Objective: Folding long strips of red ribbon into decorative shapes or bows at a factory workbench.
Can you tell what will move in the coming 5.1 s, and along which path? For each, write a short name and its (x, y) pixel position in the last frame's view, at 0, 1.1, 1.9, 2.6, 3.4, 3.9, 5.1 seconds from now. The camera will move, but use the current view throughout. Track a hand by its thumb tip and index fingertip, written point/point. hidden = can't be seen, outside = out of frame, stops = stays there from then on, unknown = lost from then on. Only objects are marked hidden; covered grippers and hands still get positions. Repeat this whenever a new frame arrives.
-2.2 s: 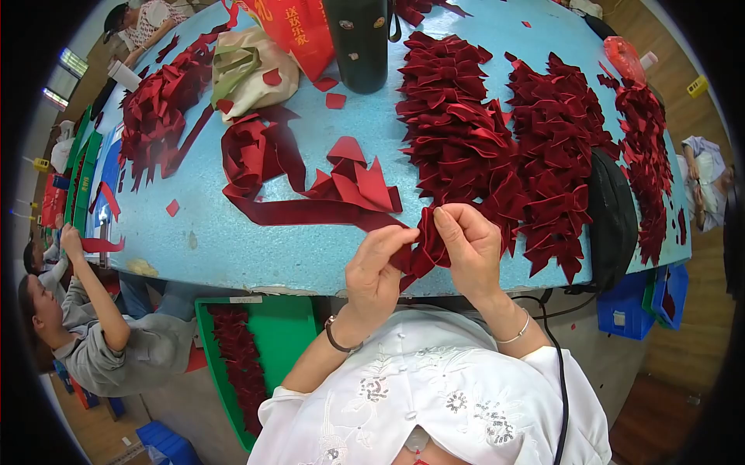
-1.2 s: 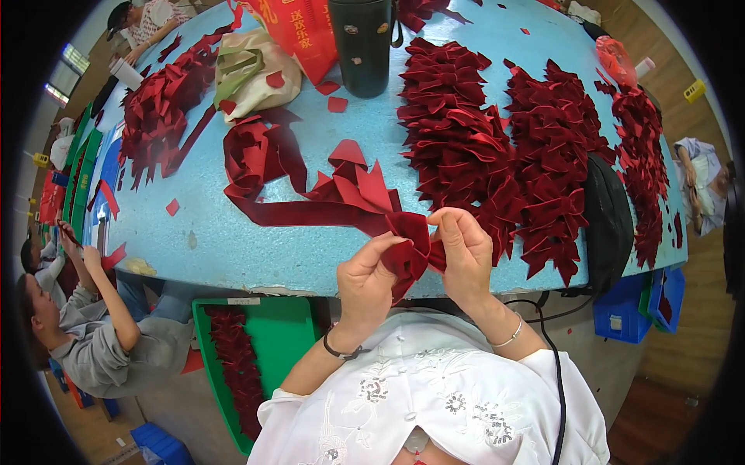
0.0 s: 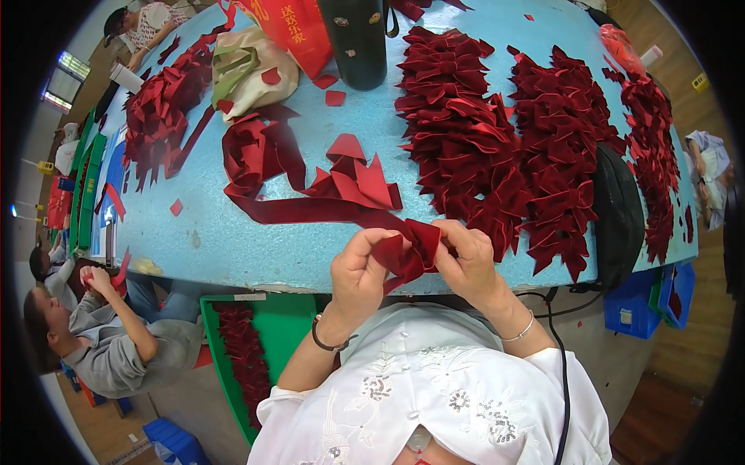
red velvet ribbon bow: (410, 249) (414, 252) (412, 250) (408, 248) (420, 249) (424, 254) (402, 245)
left hand: (391, 246)/(399, 239) (392, 243)/(394, 233) (379, 239)/(380, 225) (374, 248)/(373, 239) (390, 234)/(389, 222) (400, 239)/(401, 242) (377, 252)/(380, 241)
right hand: (432, 240)/(429, 227) (427, 242)/(435, 238) (442, 226)/(432, 240) (432, 212)/(424, 231) (437, 224)/(430, 224) (440, 221)/(446, 247) (425, 200)/(432, 239)

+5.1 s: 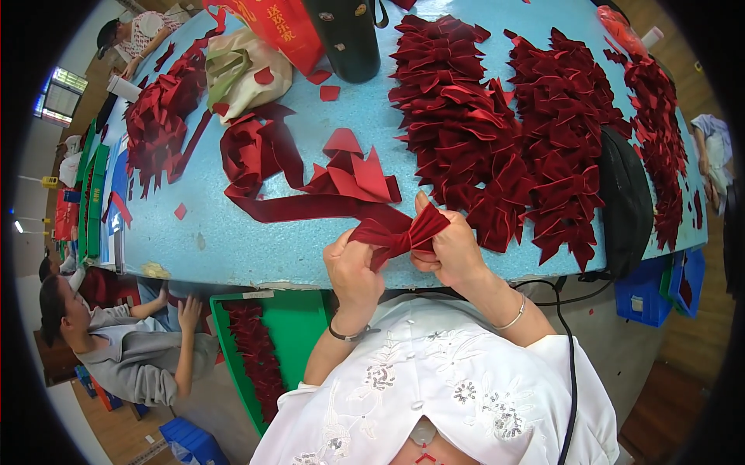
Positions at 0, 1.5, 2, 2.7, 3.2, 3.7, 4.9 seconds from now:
red velvet ribbon bow: (403, 239) (410, 264) (407, 234) (410, 256) (398, 249) (397, 250) (405, 253)
left hand: (378, 247)/(381, 236) (395, 266)/(403, 270) (405, 243)/(410, 230) (391, 229)/(394, 216) (402, 249)/(406, 237) (394, 237)/(402, 231) (405, 237)/(408, 228)
right hand: (424, 192)/(432, 232) (425, 245)/(411, 222) (427, 217)/(423, 202) (418, 226)/(415, 214) (431, 217)/(428, 192) (421, 227)/(423, 216) (418, 230)/(416, 227)

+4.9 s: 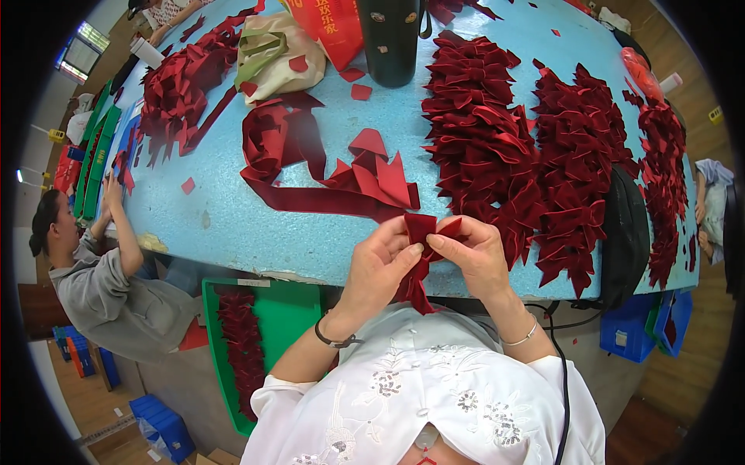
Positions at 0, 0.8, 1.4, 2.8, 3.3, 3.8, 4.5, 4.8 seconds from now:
red velvet ribbon bow: (418, 258) (416, 257) (423, 257) (423, 243) (422, 251) (429, 254) (423, 264) (425, 268)
left hand: (420, 242)/(424, 234) (415, 244)/(402, 219) (402, 232)/(390, 219) (412, 258)/(412, 236) (409, 256)/(419, 231) (422, 257)/(432, 240) (423, 262)/(428, 252) (430, 275)/(434, 261)
right hand: (434, 237)/(432, 234) (432, 240)/(428, 233) (428, 256)/(422, 226) (423, 256)/(431, 221) (435, 255)/(441, 226) (441, 242)/(446, 232) (437, 246)/(439, 233) (437, 254)/(441, 238)

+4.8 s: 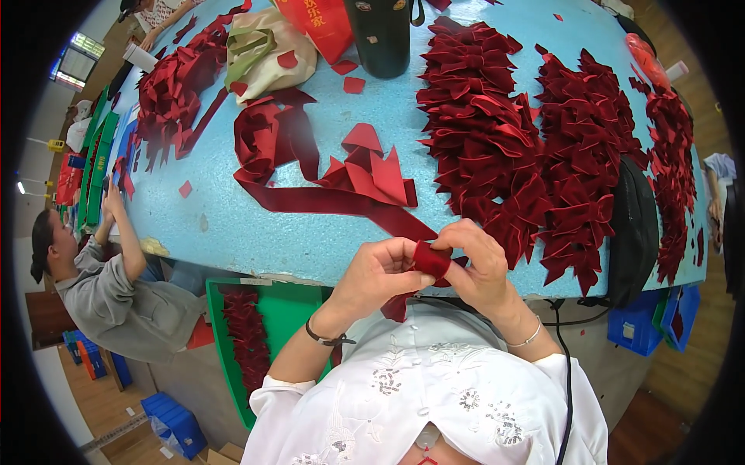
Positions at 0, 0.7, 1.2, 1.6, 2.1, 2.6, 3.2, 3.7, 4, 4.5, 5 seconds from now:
red velvet ribbon bow: (423, 270) (430, 272) (413, 274) (416, 295) (418, 289) (419, 276) (417, 276) (411, 271) (411, 266) (409, 262) (412, 260)
left hand: (428, 277)/(432, 262) (437, 269)/(435, 255) (419, 278)/(417, 266) (423, 294)/(421, 283) (429, 298)/(423, 289) (409, 261)/(416, 268) (415, 265)/(418, 252) (390, 246)/(395, 235) (413, 261)/(404, 232) (419, 271)/(403, 230) (407, 256)/(399, 233)
right hand: (435, 254)/(439, 239) (445, 247)/(449, 242) (428, 258)/(431, 247) (418, 266)/(418, 257) (431, 246)/(431, 239) (442, 255)/(437, 250) (431, 262)/(430, 246) (430, 256)/(433, 240) (430, 250)/(432, 229) (428, 265)/(434, 263) (427, 269)/(425, 263)

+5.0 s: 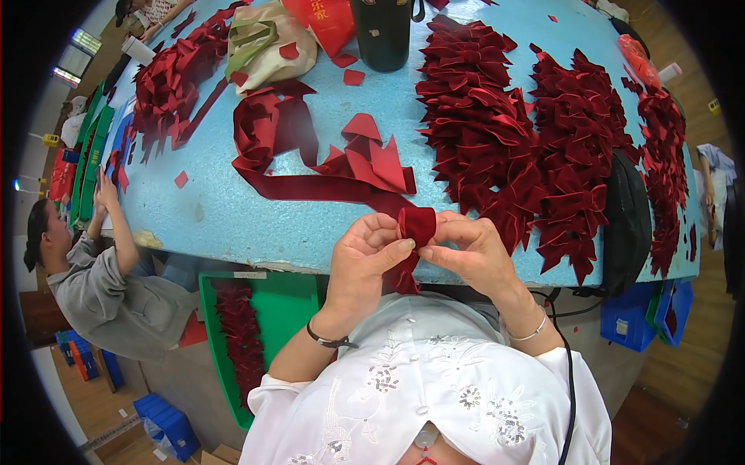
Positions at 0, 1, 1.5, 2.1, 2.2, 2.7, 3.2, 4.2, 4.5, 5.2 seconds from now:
red velvet ribbon bow: (411, 245) (405, 249) (419, 270) (420, 276) (418, 277) (418, 276) (425, 278) (419, 270) (424, 268) (428, 272)
left hand: (406, 241)/(398, 219) (405, 256)/(396, 225) (424, 276)/(419, 251) (427, 279)/(422, 261) (425, 282)/(422, 258) (425, 281)/(419, 246) (426, 286)/(423, 244) (421, 277)/(415, 242) (424, 275)/(417, 235) (430, 273)/(428, 246)
right hand: (426, 255)/(424, 249) (440, 235)/(441, 220) (432, 251)/(434, 244) (424, 257)/(426, 250) (421, 257)/(423, 250) (435, 249)/(432, 238) (440, 265)/(437, 258) (438, 234)/(441, 224) (434, 252)/(435, 244) (432, 253)/(432, 247)

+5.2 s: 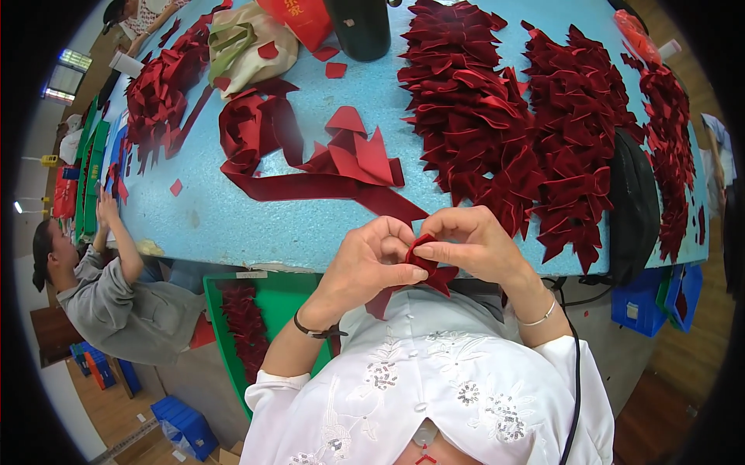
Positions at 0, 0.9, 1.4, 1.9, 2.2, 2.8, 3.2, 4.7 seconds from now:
red velvet ribbon bow: (420, 269) (398, 245) (395, 248) (404, 260) (405, 259) (403, 261) (391, 225) (386, 213)
left hand: (422, 270)/(419, 242) (407, 252)/(408, 227) (409, 252)/(403, 216) (416, 253)/(416, 243) (420, 256)/(417, 252) (410, 260)/(415, 246) (399, 231)/(398, 209) (392, 219)/(387, 198)
right hand: (423, 248)/(423, 242) (420, 244)/(418, 237) (419, 223)/(415, 218) (410, 231)/(411, 221) (405, 227)/(409, 225) (402, 237)/(406, 227) (413, 186)/(413, 179) (445, 184)/(438, 179)

